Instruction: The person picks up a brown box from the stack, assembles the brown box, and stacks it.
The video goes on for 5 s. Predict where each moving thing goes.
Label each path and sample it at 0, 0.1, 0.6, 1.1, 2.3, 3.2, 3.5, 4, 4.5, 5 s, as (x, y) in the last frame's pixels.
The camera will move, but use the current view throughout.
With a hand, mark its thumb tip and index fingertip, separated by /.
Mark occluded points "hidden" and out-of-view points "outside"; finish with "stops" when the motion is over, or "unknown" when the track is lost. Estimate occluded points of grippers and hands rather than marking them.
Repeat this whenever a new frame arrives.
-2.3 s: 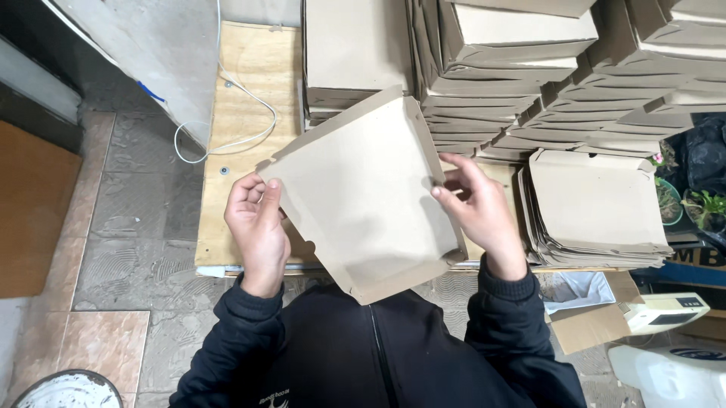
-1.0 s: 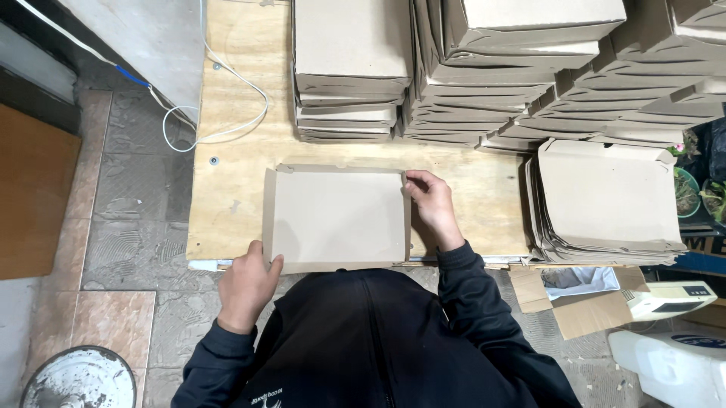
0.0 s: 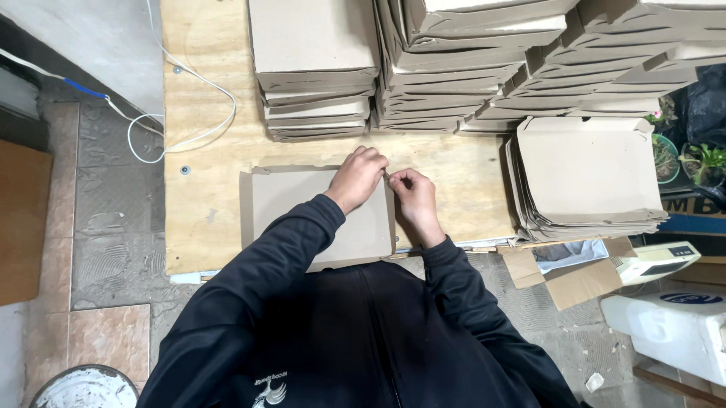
brown cardboard box tray: (323, 218) (324, 218) (324, 217) (327, 214) (384, 200) (367, 218) stops
left hand: (382, 170)/(385, 171) (383, 176)/(385, 172) (385, 178)/(388, 165) (375, 159)/(374, 150) (320, 235)/(307, 210) (299, 183)/(293, 173) (307, 170)/(308, 170) (305, 170)/(308, 171) (306, 174)/(308, 173) (298, 173)/(300, 173)
right hand: (390, 180)/(389, 178) (390, 180)/(389, 179) (390, 181)/(389, 181) (383, 207)/(389, 193) (376, 110)/(368, 105) (334, 167)/(326, 159) (329, 171)/(323, 168) (328, 171)/(323, 171) (321, 174)/(322, 173) (321, 174)/(325, 173)

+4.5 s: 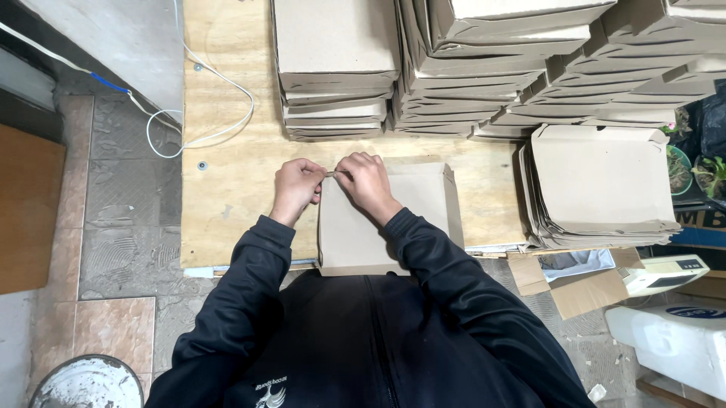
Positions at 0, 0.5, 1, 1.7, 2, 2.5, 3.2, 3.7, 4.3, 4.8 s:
brown cardboard box tray: (383, 219) (383, 220) (377, 219) (376, 213) (366, 220) (377, 218) (595, 190) (582, 182) (610, 181) (610, 181)
left hand: (321, 173)/(323, 172) (313, 172)/(315, 172) (309, 188)/(311, 183) (293, 186)/(298, 186) (284, 215)/(290, 213) (284, 210)/(293, 214) (517, 182)/(509, 193) (514, 186)/(497, 193) (432, 194)/(425, 210) (294, 106)/(285, 99)
right hand: (336, 174)/(337, 173) (335, 173)/(340, 173) (380, 177)/(379, 151) (466, 217)/(467, 207) (461, 221)/(462, 210) (472, 220)/(472, 211) (661, 203)/(669, 194) (639, 195)/(645, 184) (554, 199)/(548, 193) (407, 168)/(402, 159)

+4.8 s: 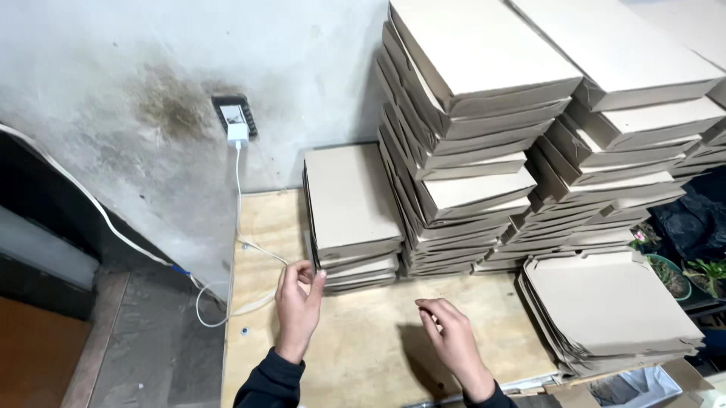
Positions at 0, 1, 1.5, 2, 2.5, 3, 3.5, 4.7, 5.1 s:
brown cardboard box lid: (353, 197) (343, 207) (336, 314) (379, 346) (380, 348) (380, 348) (384, 347) (399, 337) (487, 325)
brown cardboard box base: hidden hidden hidden hidden hidden hidden hidden (350, 351) (378, 364)
left hand: (323, 276)/(316, 271) (315, 263)/(302, 249) (238, 351)/(253, 328) (310, 381)/(309, 369) (324, 389)/(320, 377) (334, 381)/(319, 376) (340, 378)/(319, 365) (376, 377)/(378, 359) (338, 352)/(326, 332)
right hand: (423, 315)/(417, 308) (365, 282)/(359, 254) (431, 355)/(418, 339) (444, 342)/(434, 320) (438, 347)/(433, 325) (440, 354)/(441, 334) (434, 361)/(442, 332) (416, 395)/(415, 357) (487, 384)/(510, 366)

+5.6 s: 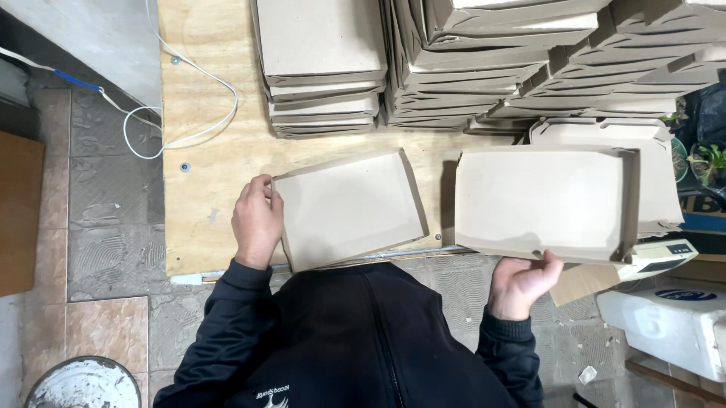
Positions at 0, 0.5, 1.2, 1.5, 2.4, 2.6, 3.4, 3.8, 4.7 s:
brown cardboard box lid: (544, 204) (496, 183) (503, 186) (526, 185) (454, 187) stops
brown cardboard box base: (349, 209) (331, 210) (330, 209) (328, 208) (298, 214) (303, 215) (333, 218) stops
left hand: (274, 195)/(270, 180) (256, 190)/(252, 171) (251, 191)/(250, 176) (248, 192)/(248, 176) (221, 189)/(208, 173) (231, 184)/(226, 182) (273, 262)/(272, 270) (281, 170)/(283, 167) (290, 142)/(294, 146)
right hand: (543, 245)/(549, 241) (507, 220)/(509, 224) (521, 226)/(511, 230) (545, 227)/(532, 231) (415, 225)/(427, 244) (367, 206)/(381, 211) (349, 146)/(348, 150) (323, 149)/(317, 150) (317, 150)/(315, 150)

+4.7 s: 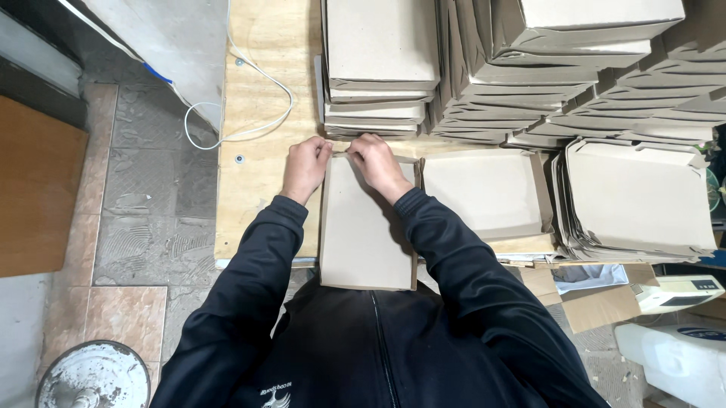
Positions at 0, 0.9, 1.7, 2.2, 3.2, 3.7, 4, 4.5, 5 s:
brown cardboard box base: (366, 222) (335, 189) (358, 219) (360, 219) (357, 219) (360, 217) (361, 218) (361, 218) (328, 215)
left hand: (328, 146)/(331, 150) (239, 172)/(235, 162) (296, 199)/(288, 195) (302, 162)/(303, 164) (301, 162)/(305, 166) (302, 164)/(305, 166) (307, 164)/(309, 166) (291, 165)/(296, 168) (255, 175)/(260, 165)
right hand: (352, 156)/(351, 155) (387, 158)/(387, 131) (362, 173)/(352, 171) (325, 168)/(324, 172) (319, 169)/(320, 169) (318, 169)/(323, 169) (318, 171)/(323, 169) (318, 175)/(324, 174) (347, 168)/(344, 141)

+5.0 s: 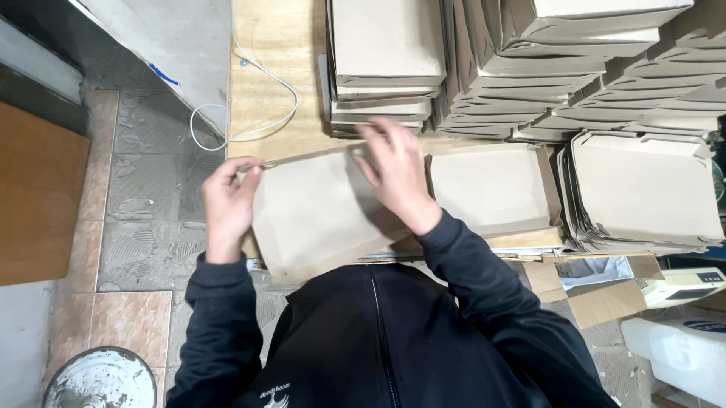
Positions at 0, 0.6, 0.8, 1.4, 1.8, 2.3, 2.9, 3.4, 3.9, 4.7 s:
brown cardboard box base: (335, 210) (348, 173) (361, 196) (366, 220) (368, 221) (365, 221) (340, 206) (369, 180) (361, 219) (360, 221)
left hand: (262, 171)/(266, 161) (267, 235)/(252, 229) (298, 253)/(286, 236) (318, 166)/(315, 162) (326, 146)/(330, 147) (310, 148)/(313, 150) (272, 148)/(272, 138) (290, 224)/(279, 201) (291, 206)/(289, 202) (301, 168)/(304, 172)
right hand: (353, 162)/(350, 134) (418, 92)/(409, 86) (403, 116)/(394, 115) (358, 147)/(353, 145) (340, 153)/(341, 155) (339, 151)/(345, 157) (399, 165)/(404, 148) (368, 103)/(355, 100) (337, 169)/(328, 171) (321, 172)/(323, 179)

